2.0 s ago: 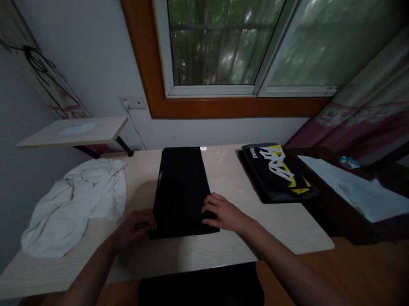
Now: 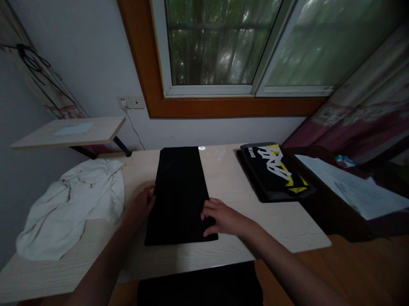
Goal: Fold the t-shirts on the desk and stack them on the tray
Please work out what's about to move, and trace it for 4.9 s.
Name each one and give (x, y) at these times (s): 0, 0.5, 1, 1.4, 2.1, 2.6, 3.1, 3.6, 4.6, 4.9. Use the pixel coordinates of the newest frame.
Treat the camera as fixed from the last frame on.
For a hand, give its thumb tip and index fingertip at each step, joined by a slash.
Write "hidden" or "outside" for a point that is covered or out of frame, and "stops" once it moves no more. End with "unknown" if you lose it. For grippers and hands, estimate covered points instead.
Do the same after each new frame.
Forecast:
black Nike t-shirt: (181, 197) (180, 197) (181, 197) (181, 197) (177, 196) (177, 197) (178, 197) (177, 198) (180, 208) (182, 217)
left hand: (154, 196)/(155, 186) (158, 204)/(155, 188) (160, 205)/(155, 187) (155, 205)/(154, 193) (148, 201)/(149, 195) (146, 210)/(152, 201) (179, 189)/(183, 178) (172, 168)/(171, 160) (163, 179)/(163, 172) (165, 188)/(166, 180)
right hand: (205, 239)/(203, 221) (204, 237)/(202, 220) (204, 238)/(201, 220) (206, 240)/(202, 220) (202, 232)/(201, 221) (205, 235)/(209, 229) (189, 210)/(185, 197) (190, 214)/(186, 197) (198, 187)/(196, 184) (198, 191)/(201, 193)

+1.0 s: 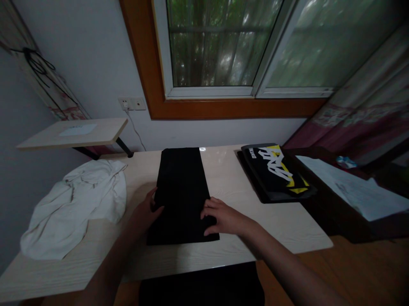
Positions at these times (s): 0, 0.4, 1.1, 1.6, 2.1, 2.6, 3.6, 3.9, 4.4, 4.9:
black Nike t-shirt: (182, 197) (182, 197) (179, 197) (178, 198) (179, 198) (178, 198) (181, 208) (183, 217) stops
left hand: (161, 206)/(157, 188) (156, 206)/(155, 194) (149, 202)/(150, 195) (148, 211)/(153, 201) (180, 190)/(184, 179) (173, 169)/(172, 161) (164, 180)/(164, 173) (166, 189)/(167, 181) (177, 181)/(178, 172) (167, 174)/(166, 165)
right hand: (205, 239)/(202, 220) (207, 240)/(203, 221) (204, 232)/(202, 222) (206, 235)/(210, 229) (190, 210)/(186, 198) (191, 215)/(187, 197) (199, 187)/(197, 185) (199, 191)/(202, 193) (198, 197)/(203, 201) (198, 198)/(203, 202)

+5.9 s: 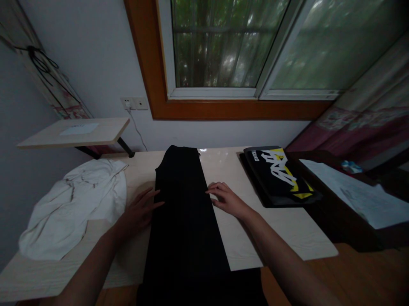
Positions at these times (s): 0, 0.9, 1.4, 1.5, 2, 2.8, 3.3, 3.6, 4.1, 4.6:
black Nike t-shirt: (185, 219) (182, 200) (183, 194) (183, 194) (184, 193) (187, 210) (187, 210) (187, 212) stops
left hand: (148, 211)/(164, 203) (155, 211)/(161, 211) (152, 204)/(162, 187) (153, 202)/(165, 192) (160, 181)/(154, 173) (163, 186)/(161, 173) (161, 186)/(159, 175) (162, 186)/(161, 176) (161, 187)/(162, 179) (160, 186)/(156, 182)
right hand: (213, 199)/(205, 193) (208, 198)/(208, 203) (210, 198)/(197, 185) (209, 198)/(196, 196) (202, 177)/(202, 173) (205, 185)/(202, 180) (208, 181)/(204, 177) (208, 181)/(204, 179) stops

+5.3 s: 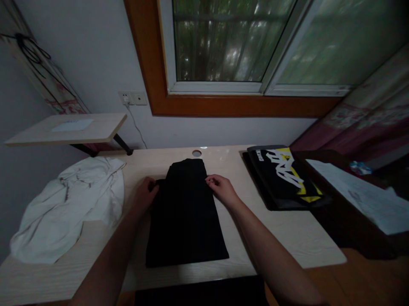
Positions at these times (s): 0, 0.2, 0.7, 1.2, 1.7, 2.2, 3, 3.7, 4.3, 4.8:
black Nike t-shirt: (186, 216) (186, 216) (186, 216) (186, 216) (186, 216) (184, 207) (185, 199) stops
left hand: (157, 186)/(155, 185) (159, 186)/(156, 180) (163, 188)/(161, 175) (161, 187)/(160, 175) (155, 182)/(154, 169) (164, 172)/(161, 165) (164, 165)/(160, 158) (182, 180)/(183, 170) (178, 200)/(180, 187) (166, 209)/(171, 195)
right hand: (208, 183)/(205, 181) (208, 182)/(205, 180) (208, 183)/(206, 180) (208, 183)/(205, 181) (211, 176)/(210, 175) unknown

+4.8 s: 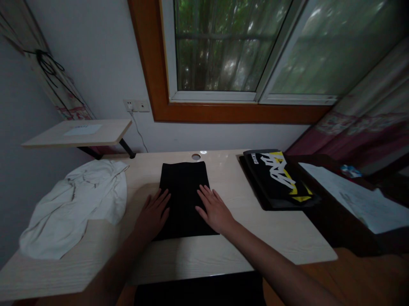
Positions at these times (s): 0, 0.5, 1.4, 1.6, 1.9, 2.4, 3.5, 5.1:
black Nike t-shirt: (185, 201) (185, 201) (186, 204) (186, 204) (185, 205) (184, 205) (186, 213) (187, 216)
left hand: (167, 208)/(172, 195) (151, 198)/(154, 191) (159, 205)/(160, 193) (158, 205)/(160, 193) (156, 205)/(158, 193) (155, 203)/(160, 197) (157, 200)/(157, 199) (165, 207)/(160, 185)
right hand: (198, 207)/(197, 191) (215, 192)/(212, 185) (212, 196)/(208, 190) (212, 196)/(208, 190) (211, 197)/(207, 193) (212, 198)/(206, 195) (214, 201)/(207, 191) (209, 203)/(205, 193)

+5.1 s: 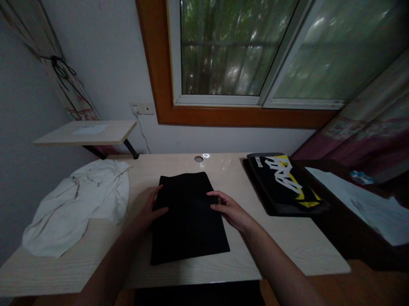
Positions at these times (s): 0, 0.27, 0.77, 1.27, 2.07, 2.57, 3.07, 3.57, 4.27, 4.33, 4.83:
black Nike t-shirt: (189, 218) (189, 221) (187, 183) (187, 192) (187, 196) (188, 201) stops
left hand: (167, 208)/(162, 186) (169, 205)/(163, 186) (168, 172)/(158, 154) (165, 210)/(162, 186) (169, 194)/(166, 175) (166, 195)/(168, 183) (165, 194)/(168, 185) (165, 194)/(168, 185) (164, 193)/(165, 181) stops
right hand: (211, 205)/(208, 195) (211, 205)/(206, 196) (214, 174)/(210, 166) (218, 207)/(211, 201) (210, 194)/(208, 182) (214, 198)/(207, 188) (210, 193)/(207, 188) (211, 193)/(209, 191) stops

